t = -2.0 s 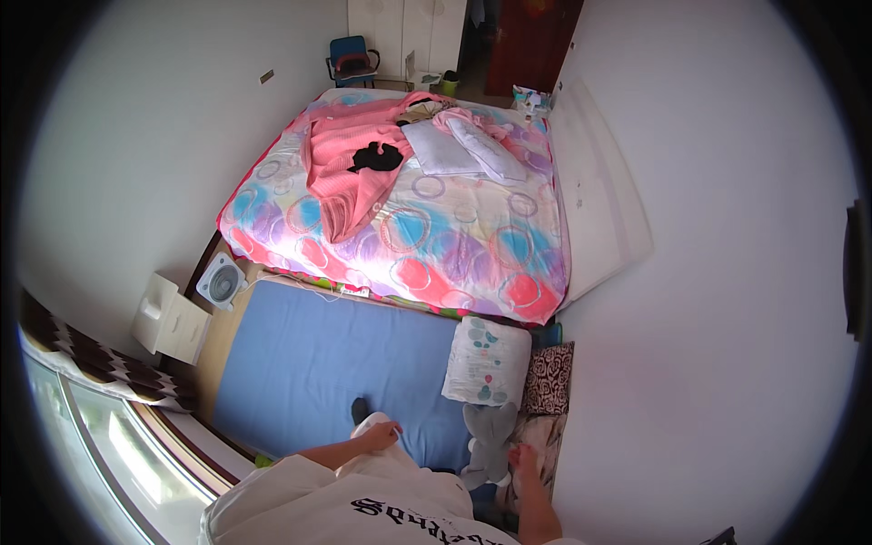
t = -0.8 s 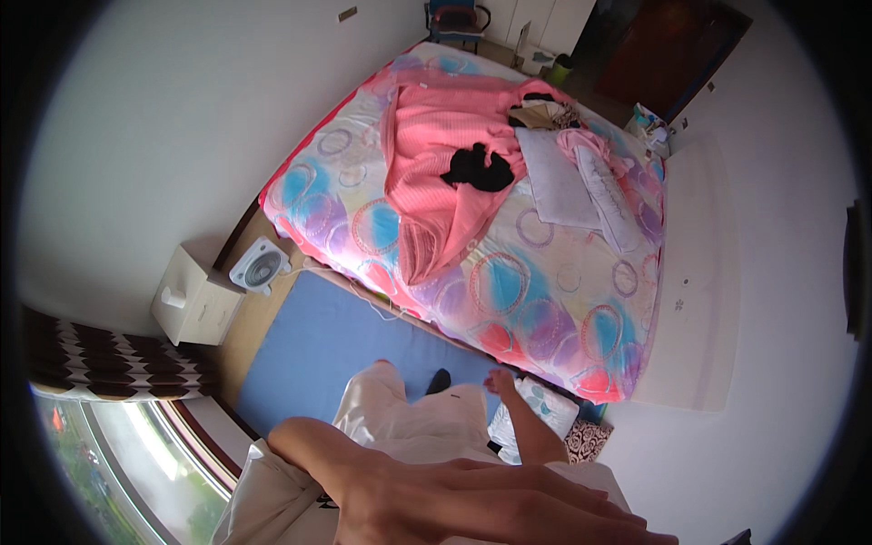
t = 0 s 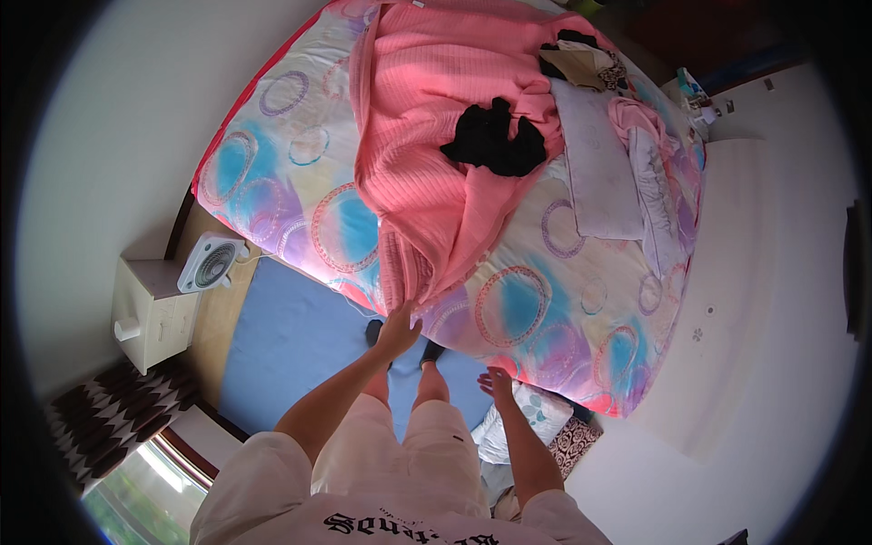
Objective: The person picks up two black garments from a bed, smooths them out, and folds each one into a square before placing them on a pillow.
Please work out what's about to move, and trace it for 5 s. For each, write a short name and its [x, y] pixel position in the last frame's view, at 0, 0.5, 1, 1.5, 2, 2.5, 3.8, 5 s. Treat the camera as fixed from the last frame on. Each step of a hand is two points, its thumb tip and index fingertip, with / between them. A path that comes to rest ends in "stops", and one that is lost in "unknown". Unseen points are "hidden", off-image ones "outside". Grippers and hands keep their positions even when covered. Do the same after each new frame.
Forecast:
black T-shirt: [495, 140] [495, 140] [479, 146] [434, 259] [417, 269] [424, 258] [591, 495] [669, 474]
left hand: [421, 322]/[416, 306] [426, 294]/[420, 266] [426, 290]/[420, 267] [420, 278]/[422, 281] [396, 275]/[388, 276] [375, 249]/[377, 240] [434, 424]/[446, 421] [565, 419]/[576, 407]
right hand: [489, 367]/[488, 367] [486, 190]/[502, 168] [473, 181]/[478, 171] [422, 328]/[425, 317] [434, 234]/[448, 209] [502, 254]/[511, 257] [644, 481]/[661, 470] [696, 477]/[713, 468]

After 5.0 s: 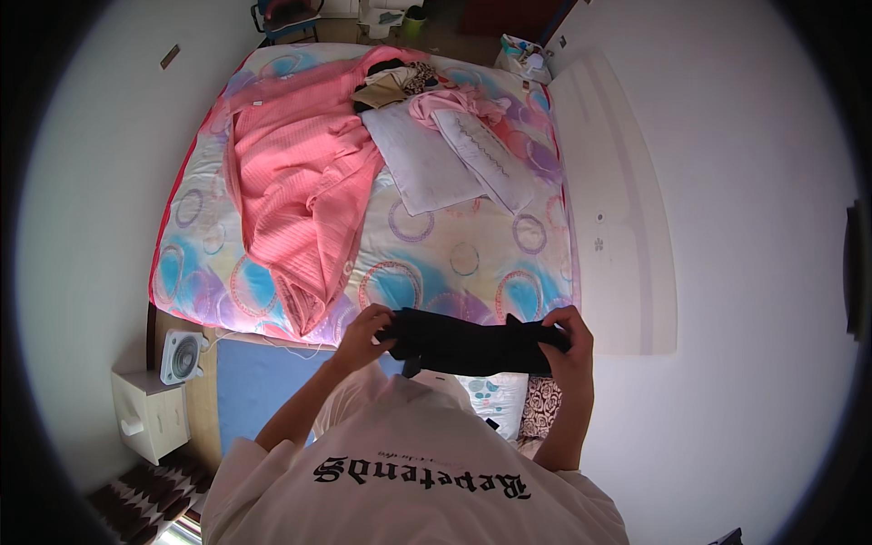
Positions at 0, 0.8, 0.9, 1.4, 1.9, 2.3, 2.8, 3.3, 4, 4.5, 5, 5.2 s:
black T-shirt: [470, 343] [449, 256] [447, 252] [421, 312] [407, 315] [423, 236] [410, 274] [408, 283] stops
left hand: [387, 340]/[386, 326] [335, 221]/[354, 211] [336, 214]/[356, 202] [313, 279]/[310, 281] [330, 265]/[329, 264] [344, 214]/[346, 212] [348, 329]/[350, 326] [346, 292]/[342, 297] [335, 299]/[329, 301] stops
right hand: [537, 343]/[546, 324] [570, 257]/[573, 243] [568, 251]/[571, 240] [532, 328]/[533, 321] [494, 292]/[500, 290] [515, 240]/[516, 242] [454, 326]/[458, 330] [469, 323]/[473, 327] [490, 324]/[492, 326] [470, 343]/[474, 345] [381, 334]/[387, 326] [369, 342]/[376, 340]

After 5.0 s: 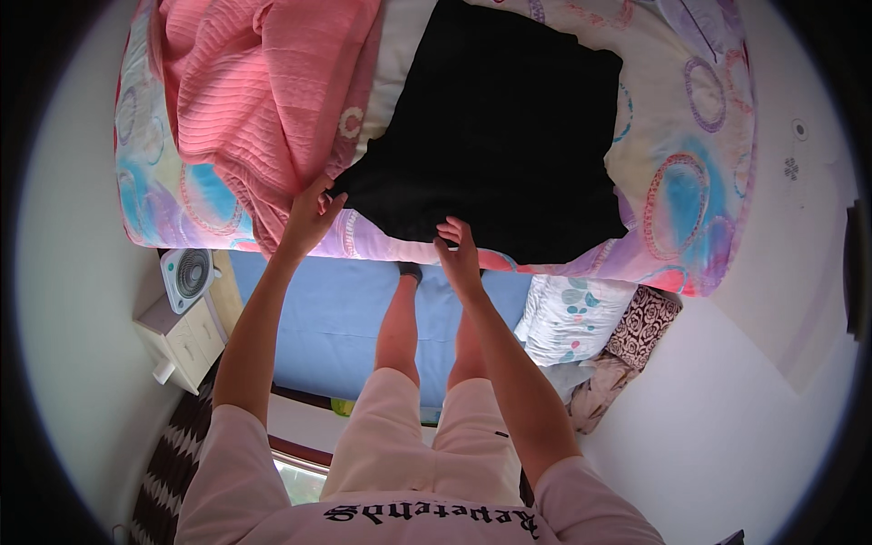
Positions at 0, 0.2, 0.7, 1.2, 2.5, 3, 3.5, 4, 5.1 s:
black T-shirt: [490, 142] [487, 140] [486, 139] [491, 142] [483, 145] [497, 138] [495, 138] [515, 136] [499, 142]
left hand: [343, 197]/[332, 194] [335, 197]/[326, 190] [333, 194]/[324, 189] [336, 190]/[327, 189] [403, 259]/[396, 264] [445, 266]/[444, 255] [506, 235]/[524, 207] [543, 216]/[567, 182] [576, 255]/[589, 239]
right hand: [436, 240]/[446, 222] [415, 249]/[428, 244] [427, 267]/[435, 263] [430, 260]/[436, 259] [497, 274]/[497, 279] [603, 240]/[618, 231] [592, 250]/[600, 246] [605, 257]/[609, 257] [598, 190]/[596, 179]

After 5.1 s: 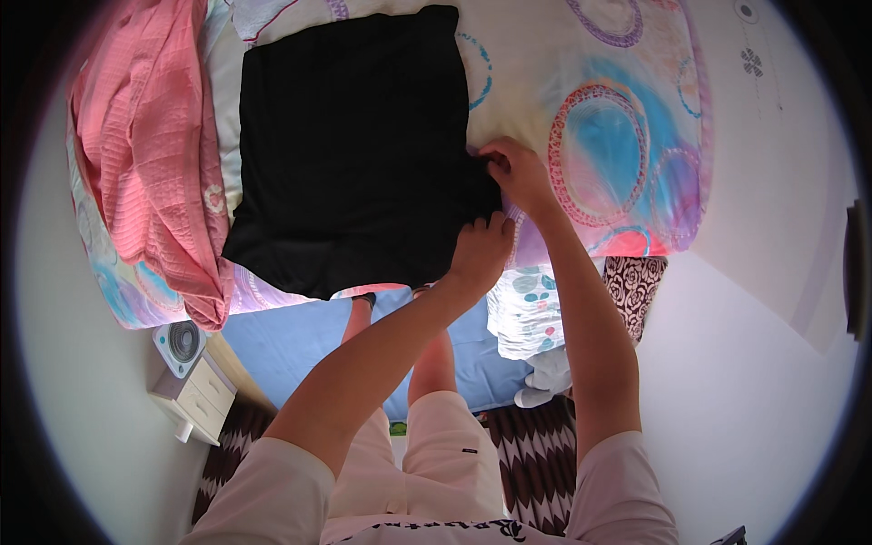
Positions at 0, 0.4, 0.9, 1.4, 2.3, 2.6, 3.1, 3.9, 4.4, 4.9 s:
black T-shirt: [357, 157] [356, 156] [359, 157] [359, 159] [355, 154] [355, 149] [331, 156] [294, 169] [290, 173] [269, 174]
left hand: [491, 248]/[500, 227] [494, 266]/[502, 253] [487, 247]/[493, 255] [523, 269]/[523, 276] [507, 190]/[492, 156] [498, 173]/[483, 168] [421, 169]/[411, 163] [258, 214]/[251, 223] [254, 245]/[243, 233] [268, 268]/[257, 265]
right hand: [490, 168]/[483, 156] [489, 160]/[484, 150] [492, 157]/[488, 149] [504, 154]/[502, 147] [493, 237]/[499, 240] [508, 235]/[507, 245] [456, 269]/[465, 278] [265, 296]/[266, 295] [262, 251]/[252, 241] [268, 224]/[254, 222]

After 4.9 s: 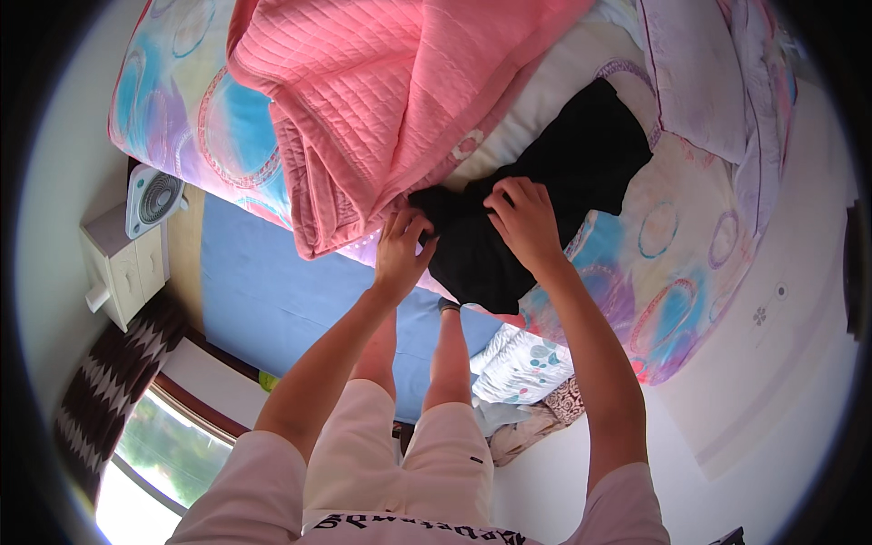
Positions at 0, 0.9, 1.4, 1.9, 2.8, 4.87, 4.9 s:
black T-shirt: [538, 184] [544, 190] [538, 189] [533, 190] [523, 197] stops
left hand: [430, 239]/[426, 230] [430, 223]/[424, 217] [427, 230]/[425, 220] [411, 243]/[404, 235] [408, 240]/[397, 237] [397, 223]/[412, 212] [395, 223]/[411, 212]
right hand: [495, 217]/[492, 207] [495, 201]/[494, 193] [482, 200]/[481, 195] [474, 205]/[472, 191] [475, 190]/[476, 177] [479, 288]/[508, 291] [483, 288]/[508, 291]

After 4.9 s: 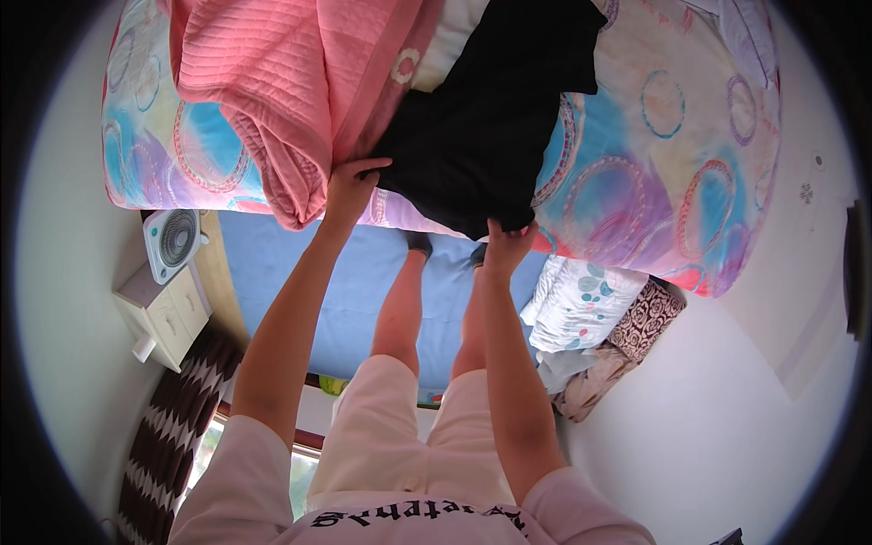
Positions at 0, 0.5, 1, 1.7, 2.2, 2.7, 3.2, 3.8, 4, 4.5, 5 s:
black T-shirt: [492, 113] [492, 118] [494, 110] [489, 129] [496, 119] [479, 116] [493, 114] [495, 112] [497, 108] [491, 111] [504, 100]
left hand: [375, 176]/[388, 161] [368, 176]/[379, 159] [384, 176]/[381, 162] [387, 210]/[367, 195] [384, 214]/[368, 206] [388, 216]/[371, 211] [424, 127]/[402, 101] [482, 15]/[463, 15] outside/[482, 2] outside outside
right hand: [491, 218]/[520, 216] [545, 255]/[550, 256] [528, 239]/[535, 233] [550, 211]/[555, 210] [569, 75]/[581, 72] [531, 0]/outside [570, 38]/[570, 27] [562, 48]/[570, 42] [576, 48]/[582, 47] [576, 40]/[585, 47] [591, 9]/[605, 12]

